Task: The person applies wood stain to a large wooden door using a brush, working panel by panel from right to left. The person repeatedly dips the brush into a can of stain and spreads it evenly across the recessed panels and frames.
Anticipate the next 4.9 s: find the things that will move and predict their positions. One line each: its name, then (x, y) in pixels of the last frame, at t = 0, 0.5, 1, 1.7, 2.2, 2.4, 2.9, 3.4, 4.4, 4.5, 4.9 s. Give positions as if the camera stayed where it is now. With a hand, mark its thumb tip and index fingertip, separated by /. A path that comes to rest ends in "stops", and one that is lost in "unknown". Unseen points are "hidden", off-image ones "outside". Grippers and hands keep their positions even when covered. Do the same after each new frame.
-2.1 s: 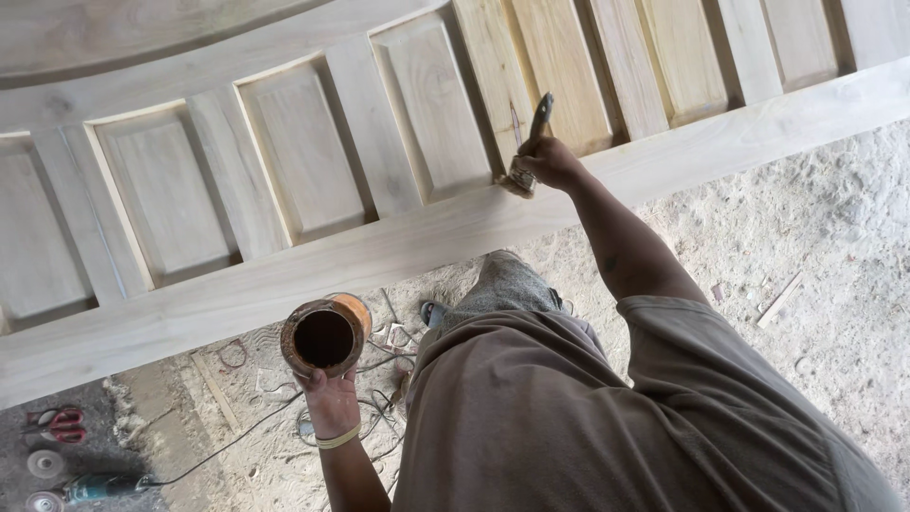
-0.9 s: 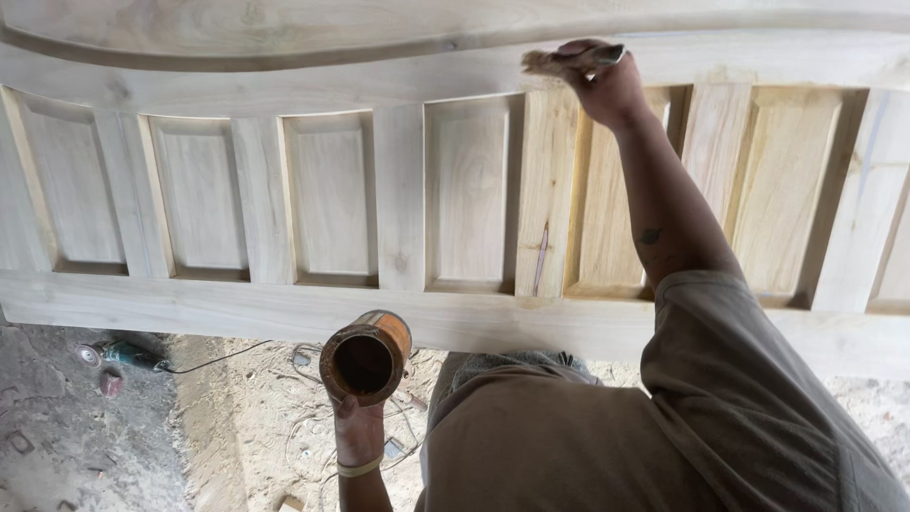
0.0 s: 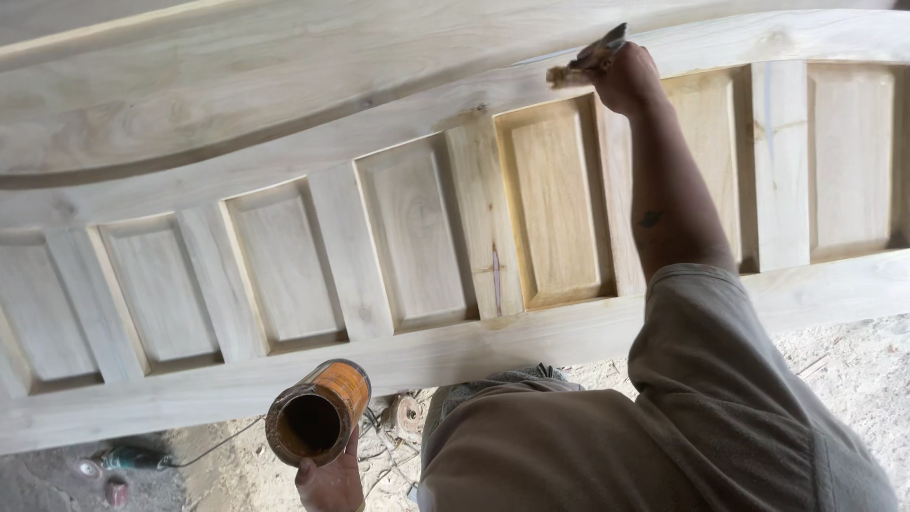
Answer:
paint brush: (587, 60) (600, 61) (469, 285) (372, 395) (375, 408) (375, 404) (425, 334) (459, 278) (406, 159) (407, 174) (402, 156)
orange can of wood stain: (318, 412) (333, 386) (360, 333) (374, 342) (375, 354) (376, 348) (398, 329) (393, 311) (319, 401) (322, 401) (322, 417)
left hand: (305, 460)/(301, 411) (324, 434)/(309, 379) (356, 365)/(319, 345) (386, 373)/(350, 349) (390, 386)/(353, 361) (390, 385)/(354, 357) (398, 360)/(361, 334) (397, 341)/(359, 322) (316, 440)/(302, 409) (315, 440)/(304, 411) (318, 452)/(304, 420)
right hand: (585, 72)/(584, 66) (612, 67)/(592, 58) (476, 276)/(467, 263) (361, 407)/(374, 393) (366, 425)/(369, 404) (372, 421)/(371, 401) (453, 312)/(450, 307) (464, 272)/(459, 266) (404, 158)/(390, 153) (411, 168)/(395, 164) (403, 155)/(390, 149)

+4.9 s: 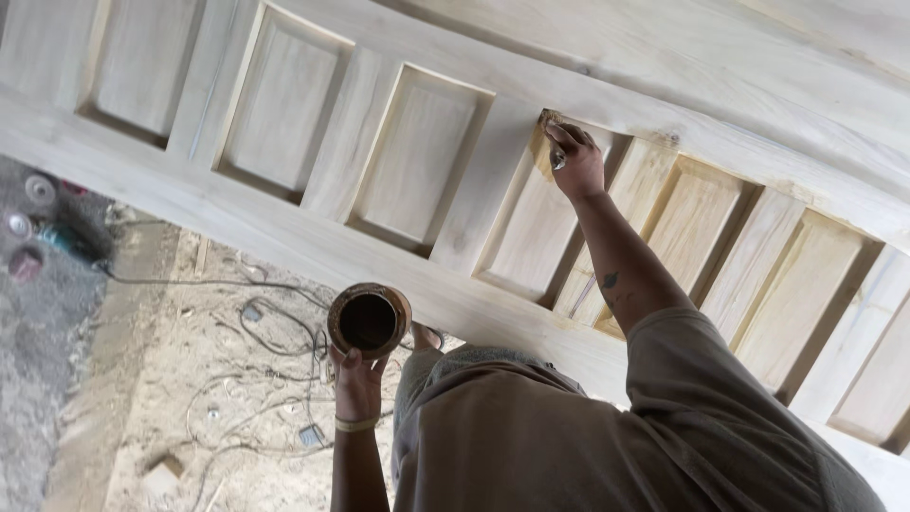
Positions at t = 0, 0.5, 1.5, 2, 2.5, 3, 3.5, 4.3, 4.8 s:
paint brush: (553, 138) (556, 140) (539, 225) (532, 232) (522, 246) (560, 254) (626, 120) (594, 243) (601, 145)
orange can of wood stain: (370, 320) (372, 322) (317, 323) (311, 322) (328, 310) (357, 299) (370, 299) (352, 321) (355, 328)
left hand: (361, 348)/(344, 314) (362, 346)/(348, 323) (294, 357)/(288, 318) (286, 354)/(283, 315) (304, 348)/(298, 305) (338, 331)/(331, 287) (353, 333)/(348, 284) (333, 355)/(326, 309) (341, 359)/(330, 314)
right hand: (554, 138)/(548, 126) (561, 136)/(550, 123) (522, 245)/(523, 238) (526, 248)/(532, 243) (532, 270)/(536, 258) (557, 272)/(564, 264) (623, 131)/(629, 127) (582, 257)/(588, 245) (615, 155)/(608, 154)

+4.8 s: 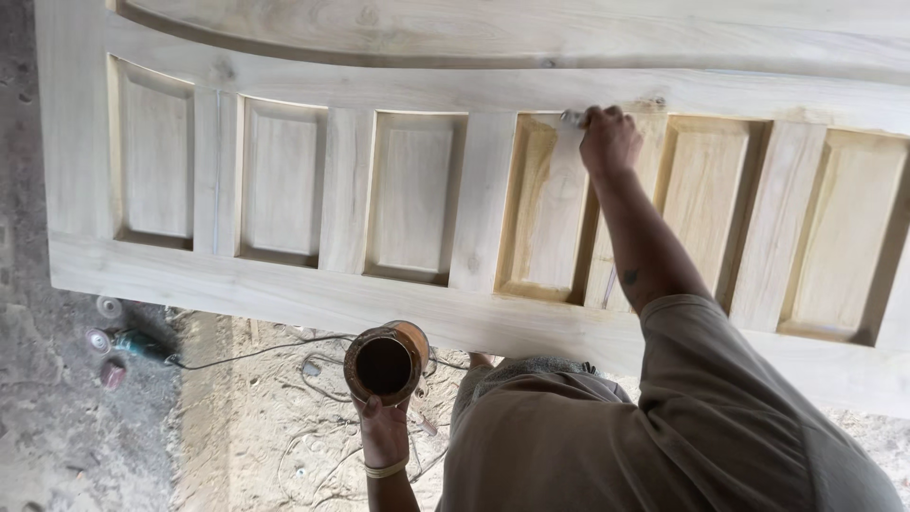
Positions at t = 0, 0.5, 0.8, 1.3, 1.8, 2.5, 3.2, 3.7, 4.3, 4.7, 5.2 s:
paint brush: (577, 119) (530, 147) (543, 168) (555, 136) (555, 131) (610, 144) (621, 255) (578, 154) (531, 271) (556, 187) (526, 196)
orange can of wood stain: (387, 361) (389, 351) (397, 354) (394, 361) (385, 373) (360, 384) (336, 370) (375, 377) (376, 374) (373, 368) (365, 384)
left hand: (379, 394)/(361, 354) (384, 388)/(365, 346) (386, 385)/(367, 343) (389, 393)/(367, 349) (381, 404)/(360, 363) (353, 426)/(338, 372) (324, 414)/(308, 368) (365, 416)/(348, 371) (362, 407)/(360, 370) (358, 410)/(349, 367) (353, 423)/(349, 389)
right hand: (594, 124)/(587, 126) (531, 147)/(523, 140) (536, 159)/(531, 151) (567, 137)/(572, 133) (566, 136)/(572, 137) (611, 157)/(603, 144) (609, 265)/(602, 251) (576, 158)/(571, 154) (528, 277)/(515, 261) (555, 187)/(544, 190) (524, 193)/(516, 188)

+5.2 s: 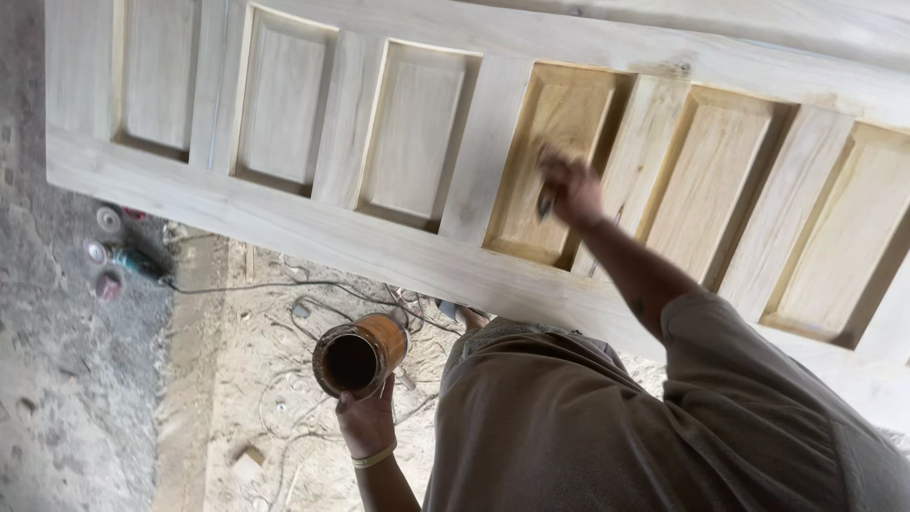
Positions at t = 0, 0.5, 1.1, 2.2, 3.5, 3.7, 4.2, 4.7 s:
paint brush: (547, 182) (569, 227) (576, 210) (602, 126) (550, 233) (524, 241) (493, 279) (406, 344)
orange can of wood stain: (360, 356) (350, 382) (347, 399) (355, 359) (374, 359) (392, 353) (418, 317) (400, 315)
left hand: (342, 393)/(343, 358) (333, 399)/(339, 351) (342, 418)/(328, 364) (340, 389)/(341, 339) (362, 386)/(344, 333) (382, 367)/(366, 325) (427, 331)/(389, 310) (421, 337)/(390, 305)
right hand: (546, 179)/(538, 173) (560, 235)/(559, 222) (569, 220)/(565, 207) (612, 128)/(616, 120) (575, 256)/(567, 252) (531, 253)/(536, 252) (485, 273)/(495, 272) (400, 354)/(404, 334)

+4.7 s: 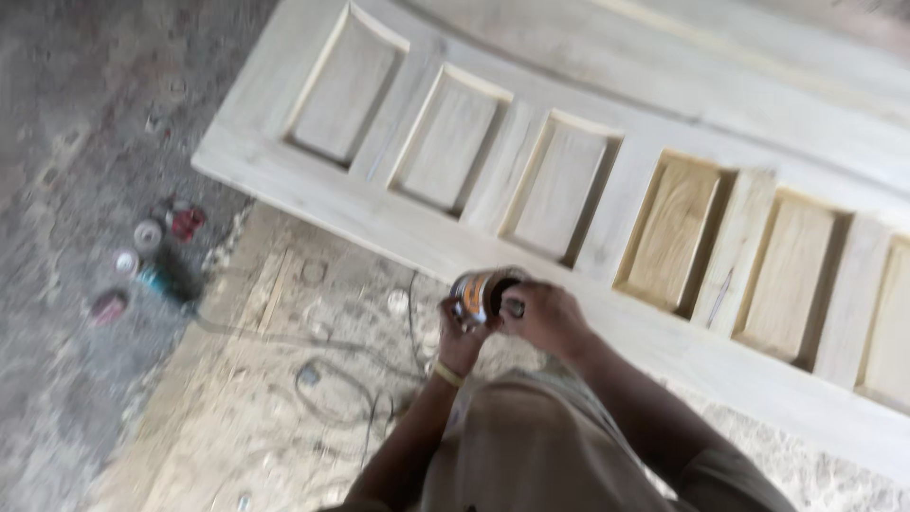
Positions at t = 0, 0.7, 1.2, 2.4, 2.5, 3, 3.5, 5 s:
paint brush: (509, 304) (545, 288) (598, 270) (604, 203) (588, 247) (587, 273) (596, 242) (617, 302)
orange can of wood stain: (486, 297) (486, 298) (542, 270) (476, 219) (474, 223) (484, 232) stops
left hand: (496, 324)/(463, 301) (482, 315)/(452, 293) (524, 299)/(484, 278) (393, 299)/(388, 293) (392, 296)/(389, 289) (375, 325)/(376, 320) (452, 332)/(450, 328) (457, 303)/(436, 290)
right hand: (502, 312)/(508, 296) (576, 281)/(571, 283) (598, 264)/(594, 259) (603, 204)/(599, 201) (587, 245)/(581, 247) (579, 279)/(573, 265) (591, 252)/(586, 244) (605, 309)/(603, 300)

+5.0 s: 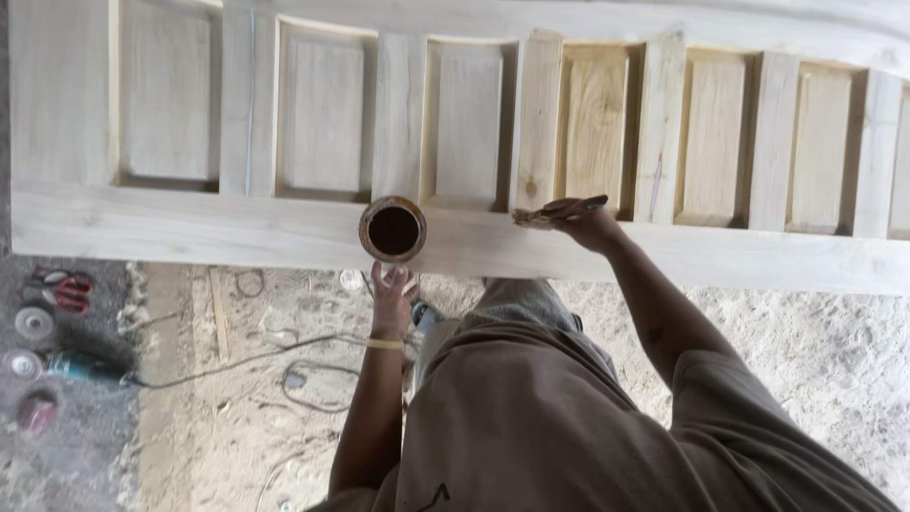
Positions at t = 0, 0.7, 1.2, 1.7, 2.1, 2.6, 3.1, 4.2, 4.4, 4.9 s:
paint brush: (559, 212) (537, 104) (596, 115) (553, 172) (555, 77) (546, 133) (538, 210) (554, 59) (541, 58) (575, 59)
orange can of wood stain: (392, 229) (415, 156) (419, 131) (412, 136) (426, 124) (400, 226) (405, 302) (345, 239) (359, 227) (380, 203)
left hand: (402, 267)/(378, 256) (407, 250)/(373, 251) (378, 211)/(365, 203) (358, 229)/(348, 208) (362, 265)/(354, 230) (344, 311)/(331, 281) (330, 339)/(311, 298) (303, 344)/(286, 323) (306, 333)/(291, 308) (302, 302)/(283, 274)
right hand: (549, 223)/(545, 213) (533, 113)/(529, 104) (585, 124)/(591, 109) (550, 180)/(543, 171) (551, 85)/(548, 75) (543, 142)/(541, 127) (536, 219)/(531, 213) (552, 64)/(553, 55) (533, 63)/(534, 55) (563, 67)/(559, 63)

